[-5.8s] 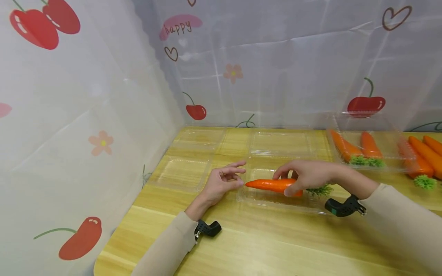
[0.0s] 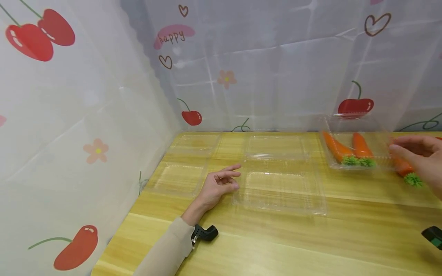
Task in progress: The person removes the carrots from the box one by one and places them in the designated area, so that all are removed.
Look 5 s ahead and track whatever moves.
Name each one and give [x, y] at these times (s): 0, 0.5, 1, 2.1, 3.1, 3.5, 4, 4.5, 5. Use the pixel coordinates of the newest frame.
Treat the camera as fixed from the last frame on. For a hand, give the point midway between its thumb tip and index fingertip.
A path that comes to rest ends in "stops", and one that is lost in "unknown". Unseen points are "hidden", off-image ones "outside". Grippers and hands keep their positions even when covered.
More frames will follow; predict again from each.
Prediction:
clear plastic clamshell box: [278, 173] [278, 173] [278, 173] [272, 169] [249, 166] [242, 166] stops
left hand: [241, 181] [242, 180] [241, 180] [236, 175] [215, 168] [208, 170] [206, 169] [207, 164] [232, 156]
right hand: [394, 142] [343, 168] [324, 179] [315, 172] [288, 170] [278, 172] [273, 174] [274, 173] [292, 177]

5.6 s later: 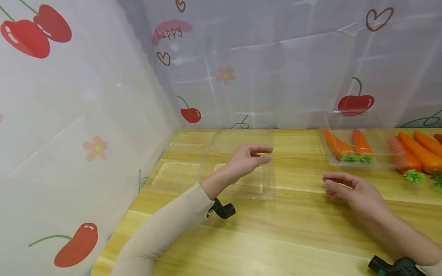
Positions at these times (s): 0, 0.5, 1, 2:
left hand: [275, 154] [302, 143] [323, 141] [326, 137]
right hand: [324, 179] [350, 174] [358, 170] unknown

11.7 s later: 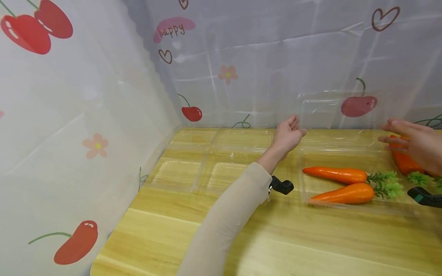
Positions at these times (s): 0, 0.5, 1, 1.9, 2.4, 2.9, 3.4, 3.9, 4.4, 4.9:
large clear plastic clamshell box: [351, 157] [348, 165] [346, 173] stops
left hand: [303, 122] [302, 128] [302, 134] [308, 137] [311, 158] [314, 174] [312, 182] stops
right hand: [393, 120] [385, 129] [382, 137] [388, 130] [364, 138] [356, 152] [344, 162] [338, 172] [337, 181] [337, 178]

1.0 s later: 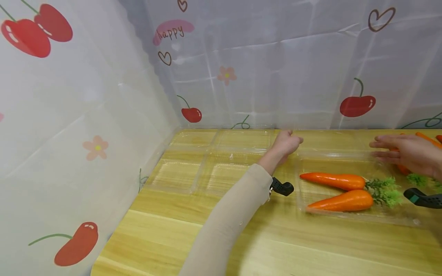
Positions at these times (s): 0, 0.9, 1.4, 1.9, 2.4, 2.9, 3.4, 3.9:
left hand: [300, 134] [306, 137] [309, 158] [312, 174] [310, 181] stops
right hand: [381, 136] [386, 130] [362, 138] [354, 151] [343, 161] [336, 171] [336, 180] [336, 177]

